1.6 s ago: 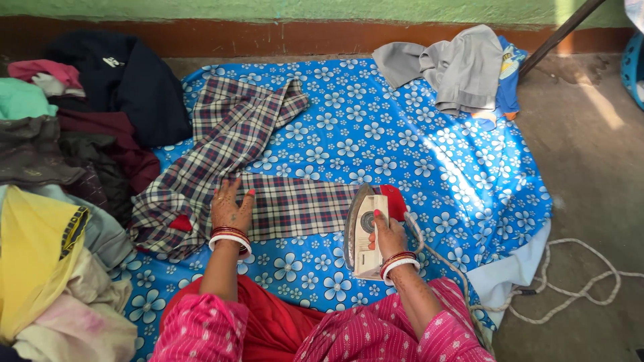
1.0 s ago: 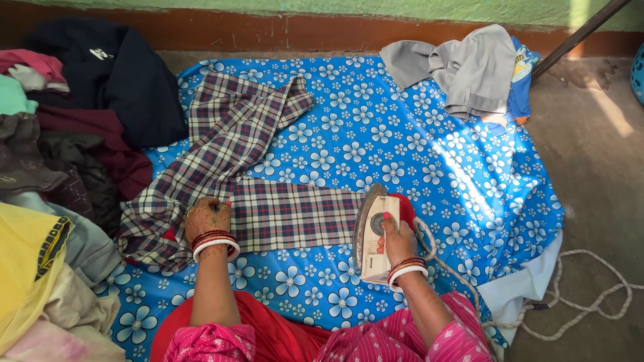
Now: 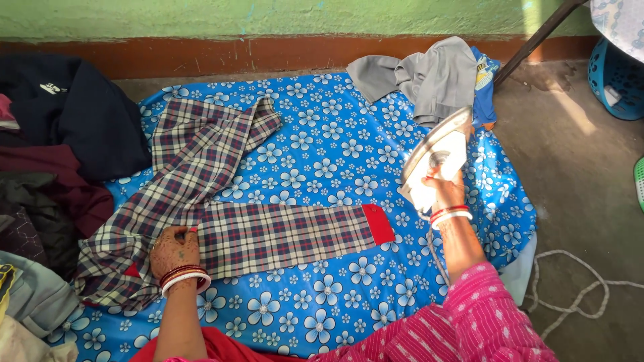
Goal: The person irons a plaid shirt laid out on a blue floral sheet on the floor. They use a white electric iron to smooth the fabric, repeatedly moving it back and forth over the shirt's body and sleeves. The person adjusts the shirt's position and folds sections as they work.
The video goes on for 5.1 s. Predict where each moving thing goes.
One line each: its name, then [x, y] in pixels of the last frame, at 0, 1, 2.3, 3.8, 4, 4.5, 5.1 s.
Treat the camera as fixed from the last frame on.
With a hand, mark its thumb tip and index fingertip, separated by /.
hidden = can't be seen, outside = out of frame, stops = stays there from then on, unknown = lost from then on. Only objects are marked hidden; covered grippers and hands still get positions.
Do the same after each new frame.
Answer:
white electric iron: [438, 161] [404, 160] stops
plaid shirt with red cuffs: [186, 193] [179, 195] [173, 209] [258, 127] [264, 176] [265, 192] [308, 196]
left hand: [193, 233]/[184, 233] [188, 232]/[182, 232] [229, 282]/[211, 237] [140, 134]/[157, 119] [253, 234]/[268, 226] [298, 266]/[310, 251] [226, 244]/[216, 209]
right hand: [423, 180]/[437, 164] [389, 189]/[398, 177] [402, 217]/[399, 214] [592, 147]/[587, 130] [530, 231]/[520, 219] [340, 274]/[337, 239] [407, 232]/[405, 222]

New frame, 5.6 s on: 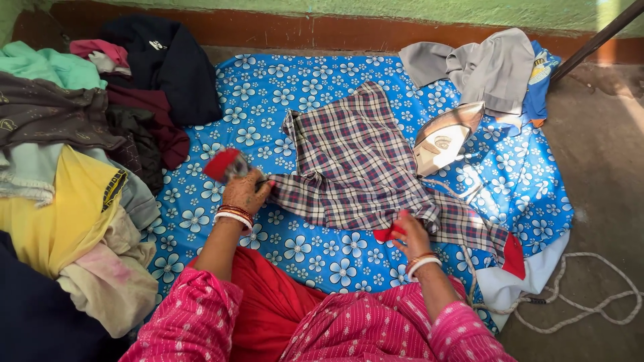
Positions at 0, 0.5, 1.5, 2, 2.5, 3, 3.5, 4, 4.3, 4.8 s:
plaid shirt with red cuffs: [357, 163] [360, 155] [379, 167] [385, 162] [368, 147] [378, 147] [381, 154] [383, 144] [380, 150] [383, 152]
left hand: [272, 185]/[262, 181] [231, 187]/[227, 190] [236, 192]/[232, 179] [236, 185]/[234, 181] [231, 169]/[224, 165] [234, 174]/[229, 174] [240, 192]/[233, 183] [229, 189]/[229, 177] [222, 187]/[214, 168] [212, 183]/[210, 170]
right hand: [401, 220]/[401, 219] [436, 197]/[433, 195] [431, 220]/[438, 217] [341, 153]/[351, 133] [368, 95]/[381, 80] [386, 196]/[379, 191] [382, 200]/[373, 197] [365, 155]/[363, 155] [355, 158]/[359, 143] [393, 204]/[384, 199]

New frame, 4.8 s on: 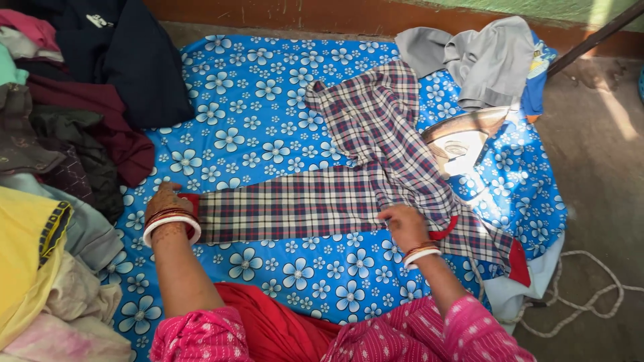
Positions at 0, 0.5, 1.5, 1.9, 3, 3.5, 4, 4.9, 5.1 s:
white electric iron: [461, 143] [473, 135] [234, 243] [221, 239] [252, 234] [285, 237] [307, 234] [366, 220] [363, 206]
plaid shirt with red cuffs: [387, 161] [392, 159] [372, 156] [372, 156] [371, 157] [367, 158] [369, 159] [371, 152] [372, 147]
left hand: [181, 203]/[175, 186] [180, 202]/[177, 185] [144, 188]/[132, 163] [119, 167]/[100, 155] [183, 199]/[179, 195] [184, 201]/[175, 196] [187, 198]/[175, 195] [236, 203]/[227, 197] [235, 204]/[228, 198]
right hand: [396, 218]/[386, 212] [480, 132]/[487, 124] [215, 228]/[229, 223] [195, 230]/[212, 215] [230, 215]/[246, 204] [266, 211]/[281, 200] [286, 204]/[301, 199] [357, 190]/[365, 193] [355, 178]/[363, 181]

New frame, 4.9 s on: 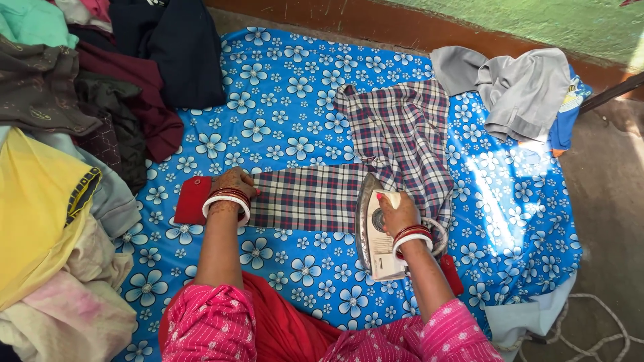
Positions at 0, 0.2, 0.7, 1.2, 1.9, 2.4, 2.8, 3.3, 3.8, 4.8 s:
white electric iron: [382, 227] [381, 214] [394, 224] [387, 207] [376, 206] [361, 195] [349, 214] [331, 225] [318, 225] [292, 217]
left hand: [257, 192]/[248, 185] [256, 193]/[250, 186] [254, 194]/[249, 187] [253, 193]/[248, 186] [252, 193]/[247, 187] [253, 195]/[249, 189] [240, 183]/[232, 180] [236, 181]/[232, 178] [231, 178]/[228, 175] [194, 185]/[182, 175]
right hand: [378, 196]/[384, 201] [376, 185]/[384, 189] [388, 197]/[395, 200] [377, 178]/[384, 182] [366, 177]/[373, 181] [351, 164]/[358, 169] [337, 184]/[348, 186] [316, 199]/[330, 201] [303, 203]/[316, 204] [282, 201]/[293, 192]

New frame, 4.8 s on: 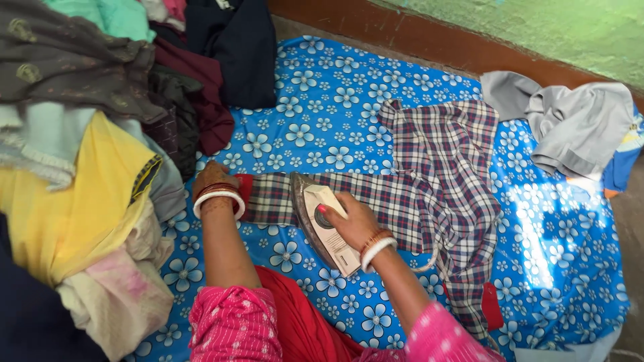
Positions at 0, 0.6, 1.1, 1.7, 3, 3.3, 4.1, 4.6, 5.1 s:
white electric iron: [326, 223] [300, 210] [288, 207] [278, 220] [337, 214] [348, 214] [418, 243] [425, 261] [412, 224]
plaid shirt with red cuffs: [443, 186] [439, 182] [435, 175] [430, 172] [439, 185] [437, 186] [439, 176] [445, 178] [447, 173]
left hand: [234, 178]/[225, 168] [223, 171]/[211, 160] [213, 157]/[208, 146] [208, 145]/[199, 136] [246, 181]/[228, 167] [292, 177]/[283, 169] [304, 193]/[301, 191] stops
right hand: [319, 206]/[329, 199] [297, 201]/[308, 193] [287, 199]/[296, 187] [278, 217]/[284, 201] [341, 202]/[355, 194] [352, 199]/[370, 193] [429, 230]/[434, 232] [434, 250]/[435, 247] [420, 212]/[427, 208]

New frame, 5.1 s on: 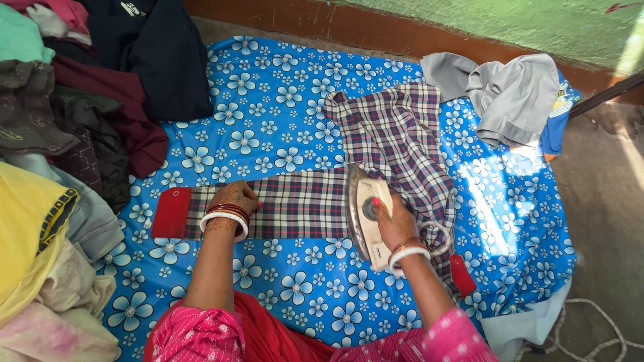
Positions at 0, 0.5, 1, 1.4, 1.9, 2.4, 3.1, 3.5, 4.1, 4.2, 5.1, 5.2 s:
white electric iron: [372, 216] [371, 224] [365, 222] [353, 213] [340, 210] [313, 209] [295, 231] [264, 223] [322, 225] [339, 229] [374, 215] [380, 222]
left hand: [258, 205]/[253, 201] [258, 205]/[253, 202] [261, 203]/[255, 200] [258, 196]/[259, 194] [261, 199]/[254, 196] [247, 192]/[241, 193] [213, 185]/[211, 183] [208, 183]/[199, 175] [274, 200]/[267, 199] [271, 200]/[266, 199] [265, 200]/[263, 200] [266, 198]/[263, 198]
right hand: [378, 203]/[385, 198] [377, 208]/[382, 204] [368, 206]/[377, 204] [356, 198]/[366, 193] [342, 197]/[353, 187] [314, 196]/[324, 189] [293, 222]/[304, 211] [260, 219]/[274, 201] [327, 214]/[341, 208] [343, 218]/[353, 213] [381, 204]/[391, 203] [387, 208]/[395, 205]

